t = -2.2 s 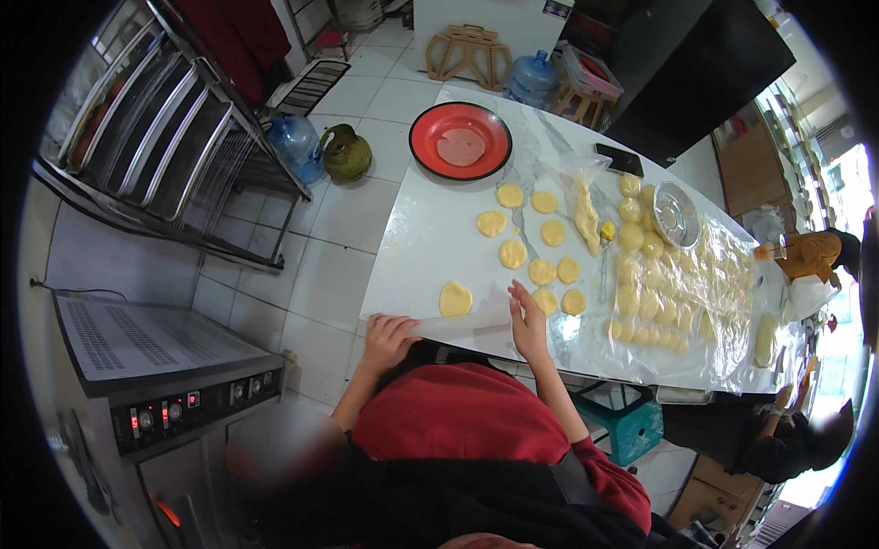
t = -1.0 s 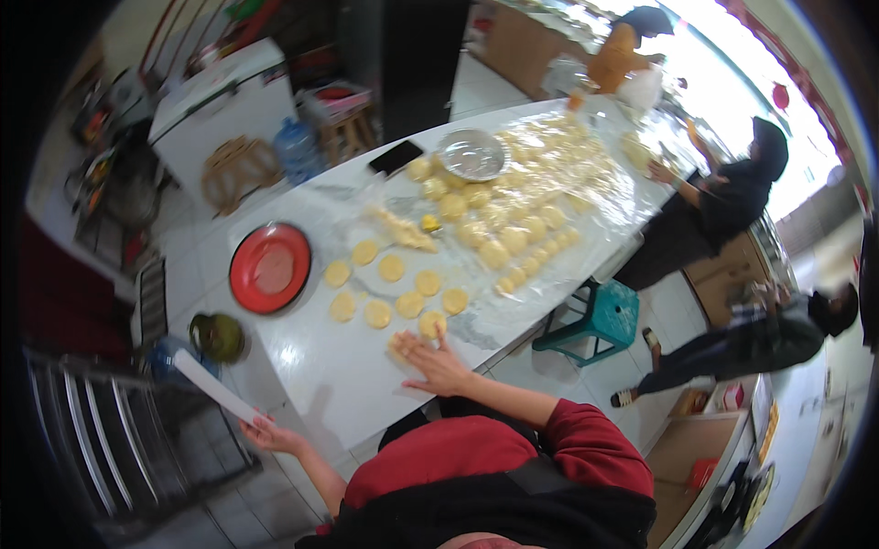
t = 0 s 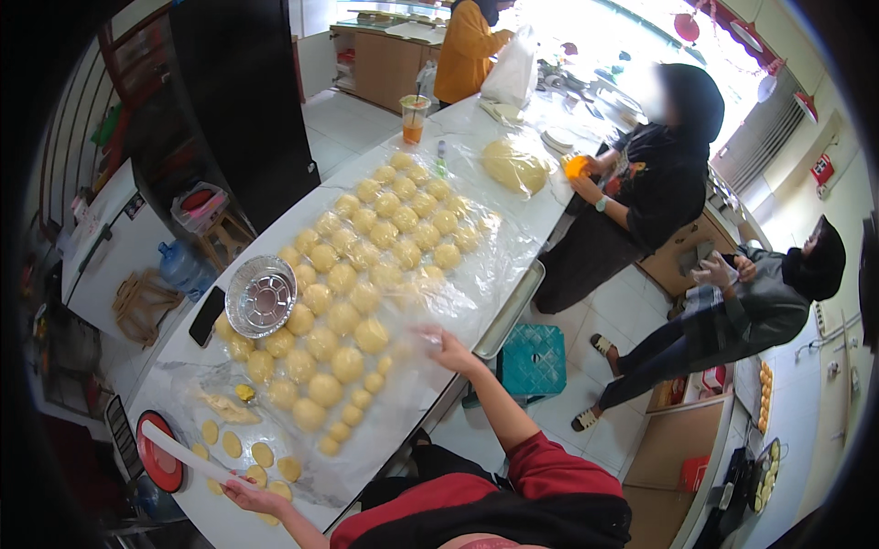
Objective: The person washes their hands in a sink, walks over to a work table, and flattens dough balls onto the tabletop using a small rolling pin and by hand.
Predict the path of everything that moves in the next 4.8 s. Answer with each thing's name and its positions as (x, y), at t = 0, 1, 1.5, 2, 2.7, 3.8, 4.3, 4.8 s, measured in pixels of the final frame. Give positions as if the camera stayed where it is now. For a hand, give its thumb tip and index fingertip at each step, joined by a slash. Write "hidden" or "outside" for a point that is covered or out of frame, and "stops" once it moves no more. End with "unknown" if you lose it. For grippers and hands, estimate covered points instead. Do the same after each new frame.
white rolling pin: (191, 457) (174, 535) (213, 519) (274, 541) (277, 543) outside outside outside
clear plastic sheet: (364, 295) (343, 331) stops
small yellow dough piece: (400, 351) (404, 436) (261, 548) (267, 544) (260, 537) (201, 498) stops
left hand: (226, 484)/(227, 474) (208, 539)/(201, 532) (233, 543)/(213, 536) outside/(249, 538) (272, 548)/(261, 542) outside outside outside
right hand: (425, 352)/(415, 330) (417, 439)/(412, 413) outside/(245, 538) (285, 533)/(268, 518) (294, 541)/(274, 530) (212, 505)/(201, 494) (201, 500)/(191, 475) (418, 373)/(425, 362)

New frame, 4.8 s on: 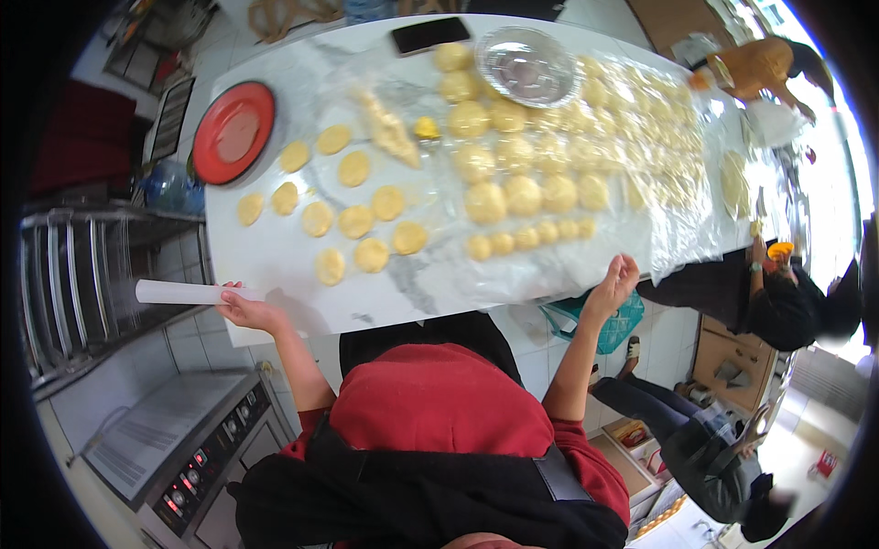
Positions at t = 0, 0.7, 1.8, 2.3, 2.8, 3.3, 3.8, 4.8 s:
white rolling pin: (196, 294) (222, 269) (243, 279) (292, 302) (295, 305) (293, 328) (190, 319) (187, 286)
clear plastic sheet: (577, 172) (591, 164) (556, 176) stops
small yellow dough piece: (586, 228) (578, 229) (278, 314) (287, 297) (290, 292) (299, 300) (273, 240) (293, 239)
left hand: (222, 296)/(220, 285) (254, 275)/(251, 262) (232, 302)/(220, 291) (282, 296)/(259, 266) (291, 317)/(272, 293) (267, 330)/(259, 333) (188, 343)/(178, 348) (189, 315)/(175, 321)
right hand: (617, 259)/(622, 254) (574, 243)/(584, 219) (291, 327)/(264, 296) (303, 288)/(303, 246) (313, 313)/(309, 274) (306, 297)/(296, 287) (278, 260)/(268, 243) (319, 218)/(323, 175)

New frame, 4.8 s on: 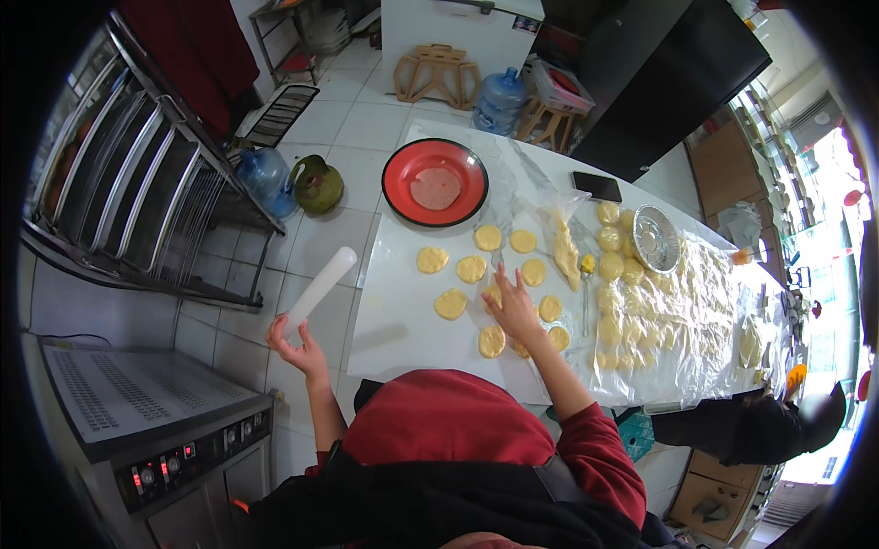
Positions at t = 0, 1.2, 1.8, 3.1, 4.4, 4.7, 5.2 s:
white rolling pin: (317, 291) (309, 330) (318, 318) (317, 290) (443, 271) (495, 296) (464, 299)
left hand: (302, 319)/(284, 317) (293, 358)/(277, 358) (301, 344)/(286, 342) (298, 316)/(284, 309) (445, 304)/(425, 294) (488, 325)/(472, 312) (465, 333)/(447, 323)
right hand: (485, 296)/(501, 263) (443, 344)/(458, 305) (437, 319)/(457, 279) (456, 303)/(484, 269) (642, 391)/(640, 394) (646, 370)/(655, 378) (630, 362)/(641, 347)

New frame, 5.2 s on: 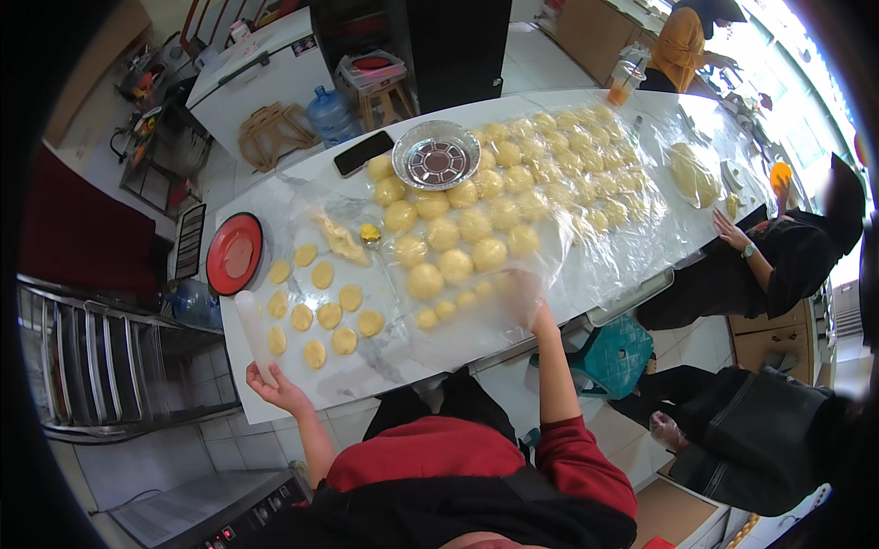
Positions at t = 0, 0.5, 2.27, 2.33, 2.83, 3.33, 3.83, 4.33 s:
white rolling pin: (257, 338) (211, 370) (287, 399) (293, 404) (248, 416) (215, 392) (223, 365) (269, 345)
clear plastic sheet: (508, 215) (491, 228) (491, 228) (491, 228) (491, 228) (491, 228) (491, 228) (512, 221)
small yellow dough piece: (504, 281) (577, 331) (286, 394) (283, 401) (241, 325) (242, 322) (235, 328) (235, 328)
left hand: (270, 363)/(256, 361) (231, 392)/(220, 391) (292, 407)/(276, 392) (289, 411)/(275, 397) (243, 435)/(231, 434) (217, 416)/(206, 417) (230, 386)/(217, 386) (273, 372)/(257, 370)
right hand: (506, 293)/(511, 271) (575, 332)/(587, 322) (291, 402)/(281, 388) (287, 399)/(285, 392) (246, 338)/(241, 320) (242, 359)/(234, 325) (539, 312)/(571, 325) (548, 282)/(537, 271)

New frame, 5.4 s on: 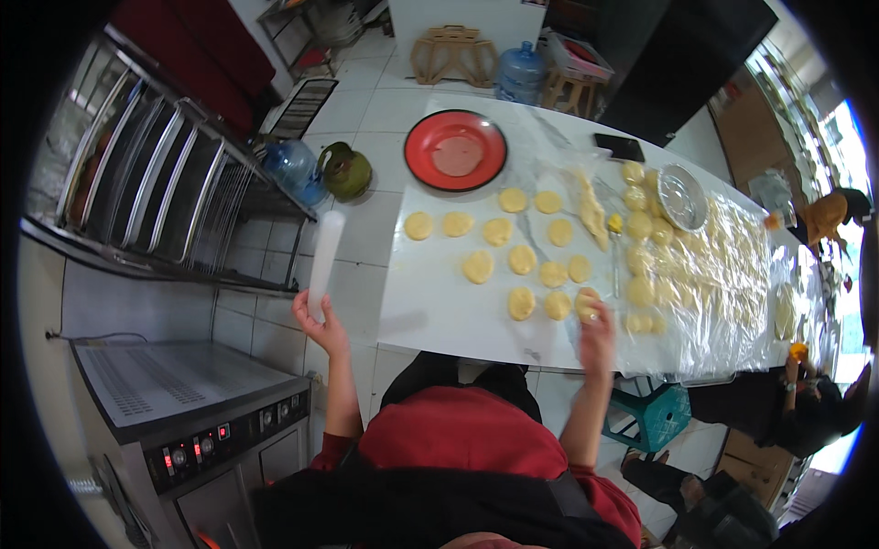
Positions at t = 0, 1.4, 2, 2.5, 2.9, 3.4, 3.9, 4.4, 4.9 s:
white rolling pin: (324, 264) (429, 320) (405, 301) (381, 253) (414, 224) (509, 272) (421, 255) (392, 262) (438, 330)
small yellow dough piece: (588, 310) (430, 317) (525, 174) (523, 171) stops
small yellow dough piece: (658, 325) (658, 325) (658, 325) (658, 325) (658, 325) (647, 321) (707, 388) (430, 322) (428, 317)
left hand: (323, 296)/(308, 293) (421, 330)/(411, 300) (370, 311)/(358, 304) (353, 273)/(337, 260) (394, 239)/(379, 227) (491, 286)/(479, 270) (424, 286)/(403, 277) (375, 291)/(363, 279) (422, 334)/(413, 302)
right hand: (582, 324)/(589, 303) (440, 329)/(437, 294) (522, 179)/(519, 174) (525, 184)/(536, 166) (692, 367)/(687, 378) (645, 335)/(653, 315) (703, 389)/(707, 387) (440, 339)/(438, 305) (458, 334)/(465, 300)

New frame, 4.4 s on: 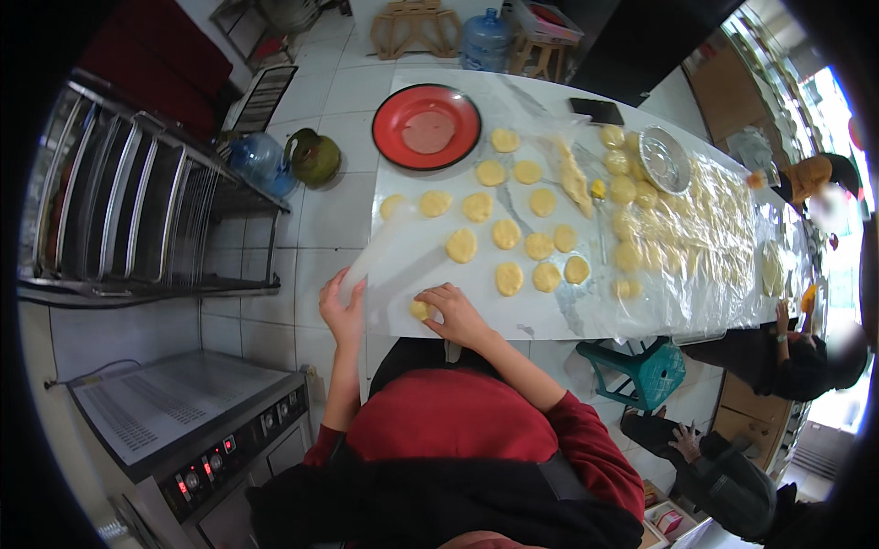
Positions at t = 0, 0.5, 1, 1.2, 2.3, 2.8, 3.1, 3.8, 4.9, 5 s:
white rolling pin: (374, 251) (429, 314) (427, 309) (423, 310) (313, 235) (365, 167) (471, 138) (506, 180) (273, 355) (253, 347)
small yellow dough piece: (420, 309) (416, 304) (419, 303) (416, 307) (406, 240) (416, 243) stops
small yellow dough piece: (633, 288) (633, 288) (633, 288) (633, 288) (633, 288) (633, 288) (633, 288) (633, 288) (667, 335) (679, 360)
left hand: (360, 283)/(347, 272) (413, 321)/(400, 289) (419, 312)/(399, 274) (414, 326)/(399, 294) (302, 257)/(290, 250) (385, 193)/(362, 185) (487, 174)/(462, 170) (520, 200)/(529, 206) (284, 353)/(300, 341) (270, 343)/(286, 334)
right hand: (431, 324)/(426, 290) (449, 316)/(452, 282) (445, 312)/(446, 273) (433, 312)/(421, 278) (395, 259)/(403, 227) (776, 360)/(777, 374) (780, 413)/(791, 424) (665, 336)/(643, 349) (663, 341)/(668, 333) (676, 359)/(683, 354)

